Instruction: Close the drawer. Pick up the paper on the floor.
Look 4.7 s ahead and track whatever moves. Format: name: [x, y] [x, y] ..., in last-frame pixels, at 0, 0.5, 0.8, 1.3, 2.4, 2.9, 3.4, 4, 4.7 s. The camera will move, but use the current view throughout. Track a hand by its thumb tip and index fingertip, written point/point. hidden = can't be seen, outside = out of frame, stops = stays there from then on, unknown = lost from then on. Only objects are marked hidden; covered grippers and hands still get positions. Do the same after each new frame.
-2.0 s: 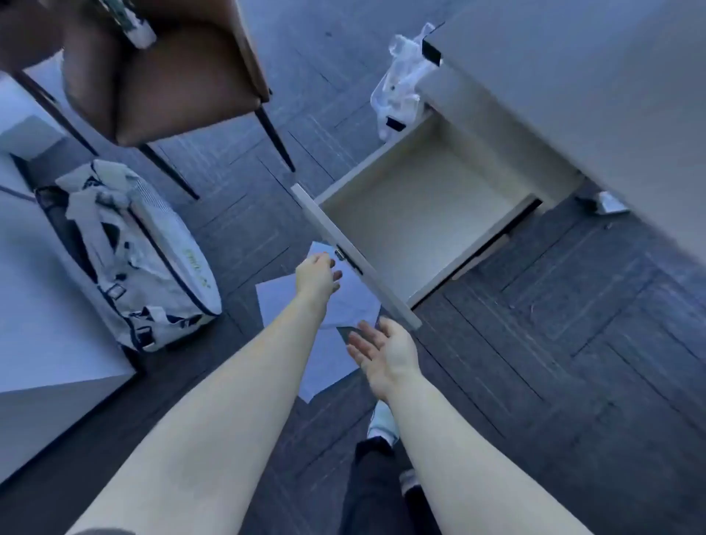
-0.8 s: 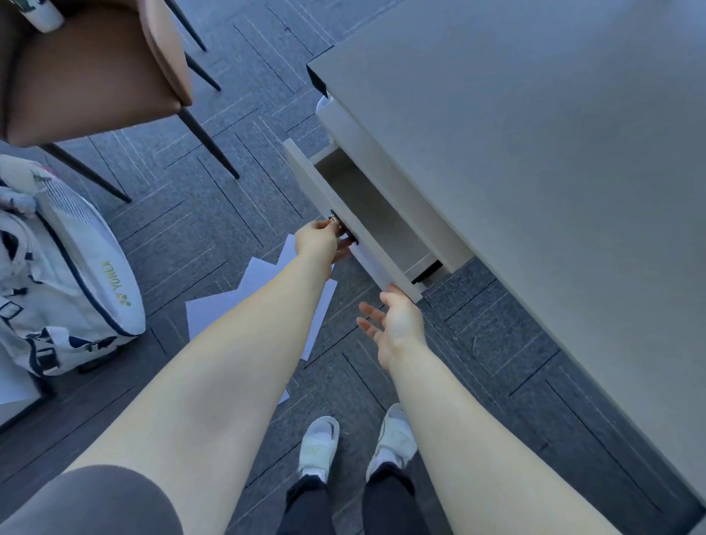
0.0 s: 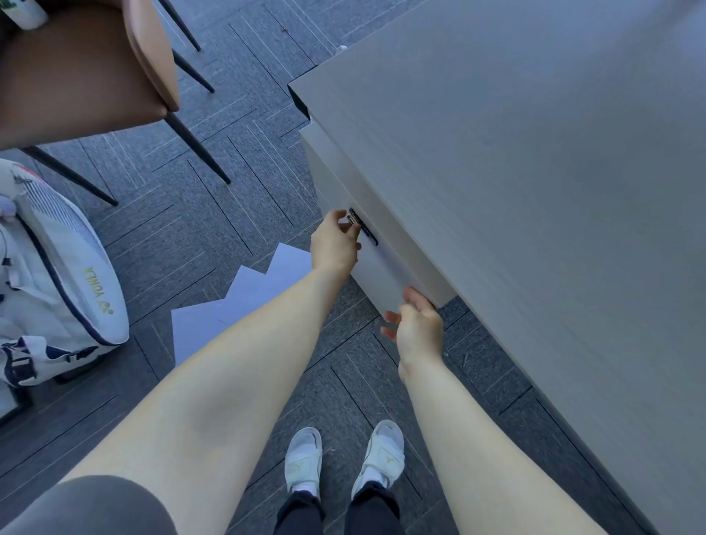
stack of white paper sheets: [232, 303] [232, 303] [232, 303] [232, 303] [256, 332] [236, 334] [228, 342] [226, 381] [224, 378]
left hand: [354, 225]/[348, 216] [334, 233]/[343, 227] [353, 224]/[350, 236] [220, 369]/[227, 375] [234, 357]/[234, 362] [211, 378]/[210, 377] [207, 361]/[207, 363] [189, 397]/[190, 411] [204, 391]/[187, 396]
right hand: [405, 310]/[405, 288] [405, 308]/[406, 286] [392, 304]/[396, 282] [275, 337]/[281, 327] [269, 311]/[271, 294] [238, 311]/[239, 303] [230, 325]/[231, 322] [248, 362]/[249, 364] [284, 322]/[277, 309]

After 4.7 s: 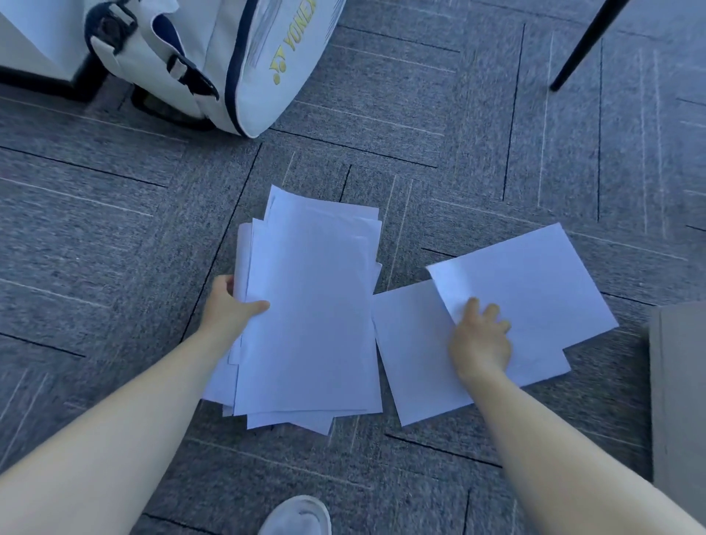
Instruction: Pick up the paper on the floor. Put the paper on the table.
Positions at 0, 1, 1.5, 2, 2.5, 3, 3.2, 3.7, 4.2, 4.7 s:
stack of white paper sheets: [309, 314] [305, 332] [338, 320] outside hidden hidden hidden hidden hidden hidden
left hand: [269, 303]/[240, 283] [256, 319]/[234, 296] [300, 310]/[292, 285] unknown
right hand: [471, 334]/[476, 305] [432, 333]/[422, 301] [355, 350]/[360, 323] unknown

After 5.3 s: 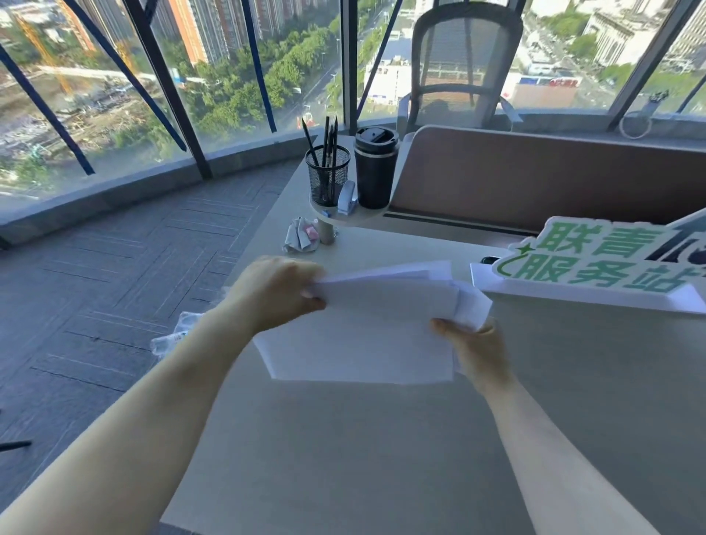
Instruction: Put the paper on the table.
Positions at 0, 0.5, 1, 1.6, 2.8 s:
stack of white paper sheets: [370, 328] [372, 309] [373, 308] [368, 319] [288, 316]
left hand: [321, 295]/[315, 286] [295, 308]/[292, 292] [314, 309]/[311, 295] [316, 343]/[311, 334] [236, 322]/[212, 317]
right hand: [430, 327]/[433, 320] [442, 329]/[446, 312] [429, 319]/[435, 307] [415, 355]/[415, 357] [327, 340]/[346, 358]

